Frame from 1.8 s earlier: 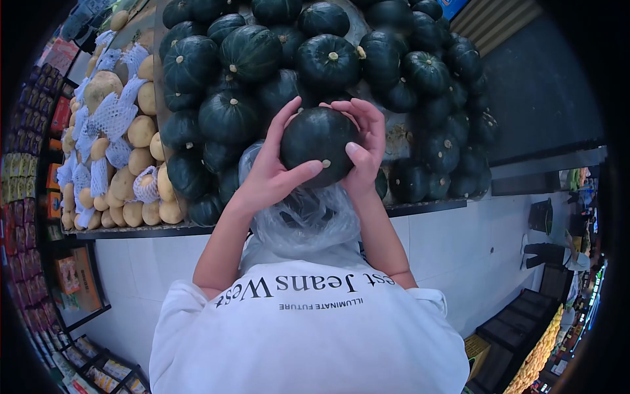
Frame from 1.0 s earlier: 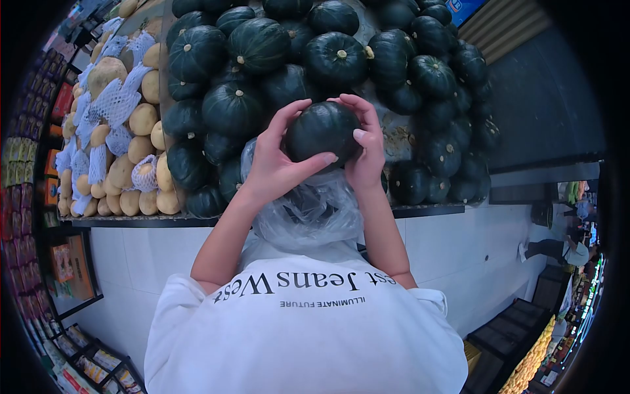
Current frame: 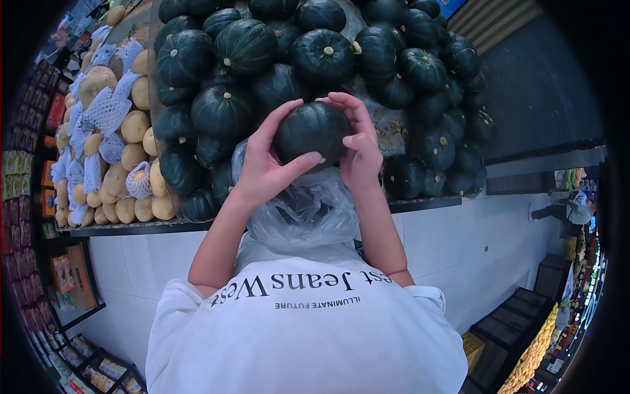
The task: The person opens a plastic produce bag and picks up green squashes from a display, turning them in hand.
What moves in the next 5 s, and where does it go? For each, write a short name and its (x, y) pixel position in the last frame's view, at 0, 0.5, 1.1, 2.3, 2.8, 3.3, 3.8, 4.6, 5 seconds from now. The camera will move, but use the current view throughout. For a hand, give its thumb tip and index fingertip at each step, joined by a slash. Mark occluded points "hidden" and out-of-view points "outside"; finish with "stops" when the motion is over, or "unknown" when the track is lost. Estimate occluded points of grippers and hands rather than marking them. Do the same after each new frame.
left hand: (317, 159)/(300, 103) (308, 153)/(298, 103) (288, 154)/(299, 103) (278, 153)/(298, 106) (278, 145)/(295, 102) (274, 140)/(293, 101) (300, 137)/(294, 99) (314, 164)/(301, 103) (314, 169)/(300, 108)
right hand: (347, 141)/(330, 95) (346, 141)/(332, 93) (346, 143)/(331, 92) (337, 146)/(328, 92) (340, 130)/(332, 88) (335, 134)/(325, 89) (334, 131)/(325, 90) (346, 136)/(330, 93) (369, 120)/(360, 123)

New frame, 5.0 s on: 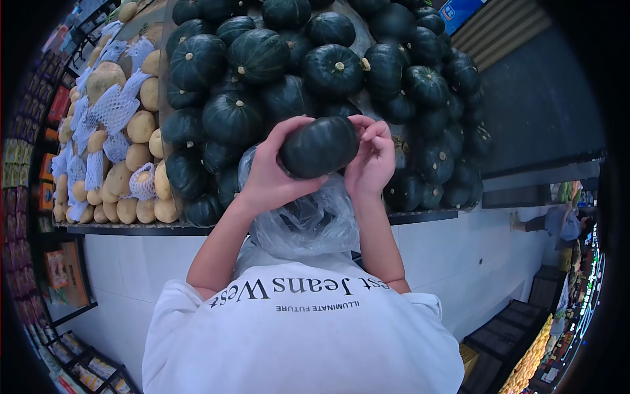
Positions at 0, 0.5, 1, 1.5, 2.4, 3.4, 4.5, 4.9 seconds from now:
left hand: (322, 180)/(312, 121) (315, 161)/(310, 133) (333, 181)/(295, 104) (327, 195)/(277, 121) (329, 189)/(292, 112) (328, 187)/(291, 111) (320, 173)/(281, 110) (323, 196)/(283, 113)
right hand: (376, 135)/(367, 138) (346, 158)/(343, 103) (348, 181)/(359, 104) (329, 195)/(357, 121) (330, 179)/(340, 157) (328, 179)/(343, 158) (320, 176)/(338, 102) (320, 189)/(343, 100)

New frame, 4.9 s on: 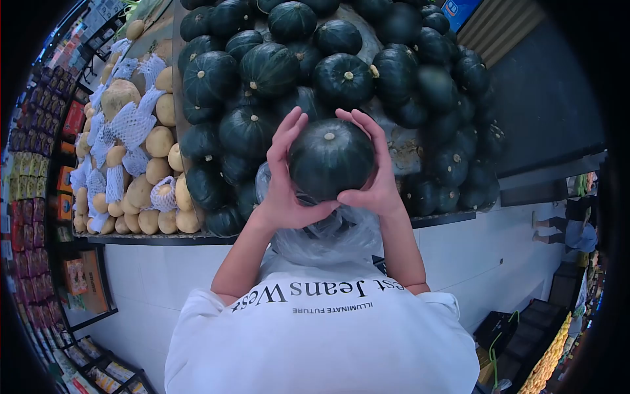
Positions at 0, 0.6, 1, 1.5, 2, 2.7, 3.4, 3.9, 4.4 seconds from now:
dark green squash: (331, 161) (338, 180) (331, 200) (323, 205) (350, 189) (343, 180) (410, 174) (409, 160) (411, 156)
clear plastic produce bag: (320, 230) (321, 243) (250, 190) (256, 183) (284, 181) (279, 194) (357, 233) (372, 225) (373, 225)
left hand: (338, 206)/(295, 129) (340, 242)/(304, 135) (334, 252)/(314, 155) (319, 250)/(309, 166) (345, 240)/(308, 142) (351, 229)/(305, 131) (401, 208)/(391, 168) (404, 177)/(383, 145) (408, 171)/(382, 141)
right hand: (335, 200)/(353, 110) (341, 233)/(372, 140) (342, 252)/(346, 140) (326, 250)/(338, 158) (345, 232)/(373, 149) (336, 227)/(369, 139) (401, 208)/(436, 151) (390, 175)/(431, 151) (390, 170)/(431, 151)

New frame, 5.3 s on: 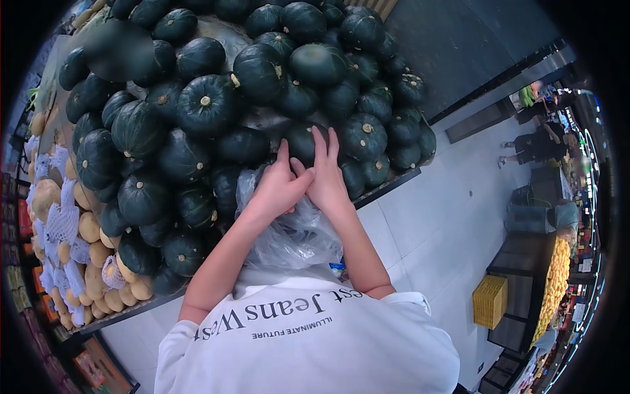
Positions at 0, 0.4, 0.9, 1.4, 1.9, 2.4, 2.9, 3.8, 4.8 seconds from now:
dark green squash: (145, 197) (145, 197) (145, 197) (143, 199) (146, 204) (148, 216) (149, 207) (151, 217) (149, 211)
clear plastic produce bag: (292, 231) (269, 251) (199, 288) (184, 266) (174, 274) (151, 284) (147, 283) (157, 283) (162, 281)
left hand: (312, 174)/(281, 146) (286, 204)/(280, 187) (183, 252)/(180, 246) (132, 218)/(121, 207) (119, 230)/(117, 204) (137, 248)/(108, 195) (154, 251)/(111, 188) (160, 253)/(116, 201) (109, 224)/(121, 192)
right hand: (295, 164)/(317, 129) (291, 163)/(286, 144) (185, 226)/(178, 217) (154, 233)/(140, 178) (157, 229)/(131, 180) (143, 218)/(143, 185) (146, 188)/(145, 182) (145, 218)/(140, 193) (147, 228)/(150, 177)

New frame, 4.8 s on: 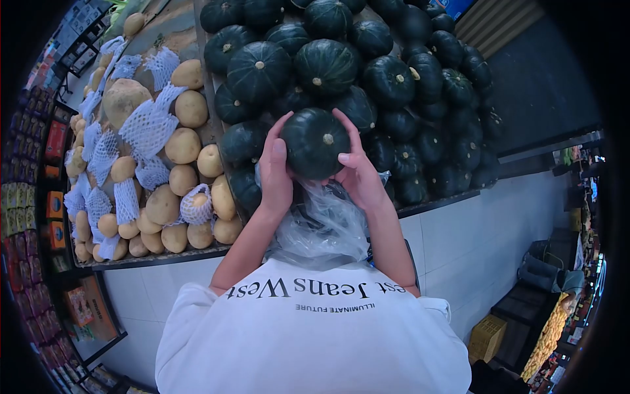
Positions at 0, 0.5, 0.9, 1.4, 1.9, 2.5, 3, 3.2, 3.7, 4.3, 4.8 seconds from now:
dark green squash: (314, 144) (315, 147) (307, 157) (303, 147) (315, 153) (322, 153) (314, 150) stops
clear plastic produce bag: (318, 217) (319, 220) (317, 221) (310, 214) (300, 211) (290, 199) (296, 197) stops
left hand: (277, 137)/(288, 113) (274, 141)/(291, 112) (288, 150)/(292, 107) (296, 158)/(278, 97) (320, 186)/(297, 114) (323, 185)/(295, 105) (314, 170)/(303, 117) (314, 168)/(304, 119) (314, 169)/(308, 121) (311, 166)/(305, 117) (310, 165)/(303, 117)
right hand: (342, 156)/(334, 113) (324, 182)/(337, 110) (332, 172)/(318, 122) (318, 207)/(319, 199) (316, 174)/(333, 124) (311, 182)/(339, 134) (327, 173)/(325, 129) (328, 165)/(324, 132) (328, 139)/(324, 130) (326, 153)/(322, 131) (327, 163)/(320, 129)

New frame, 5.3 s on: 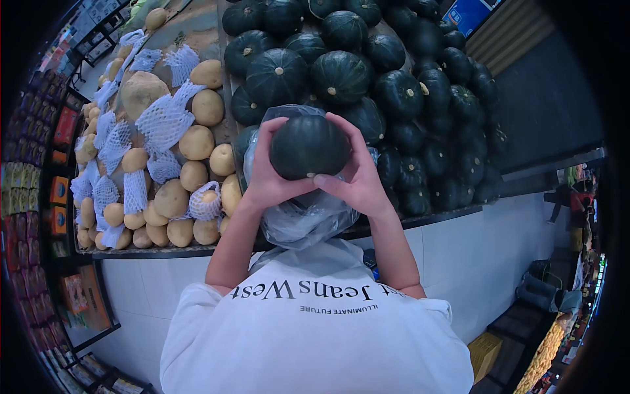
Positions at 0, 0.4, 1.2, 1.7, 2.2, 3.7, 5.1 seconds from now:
dark green squash: (309, 148) (323, 144) (320, 155) (305, 154) (315, 156) (310, 149) (323, 150)
left hand: (318, 180)/(292, 122) (324, 177)/(300, 108) (316, 187)/(305, 122) (307, 193)/(285, 125) (316, 206)/(303, 119) (308, 170)/(292, 113) (306, 151)/(309, 116)
right hand: (316, 182)/(327, 117) (316, 174)/(338, 111) (325, 188)/(333, 118) (308, 193)/(324, 123) (336, 175)/(321, 152) (327, 178)/(320, 143) (324, 166)/(349, 120)

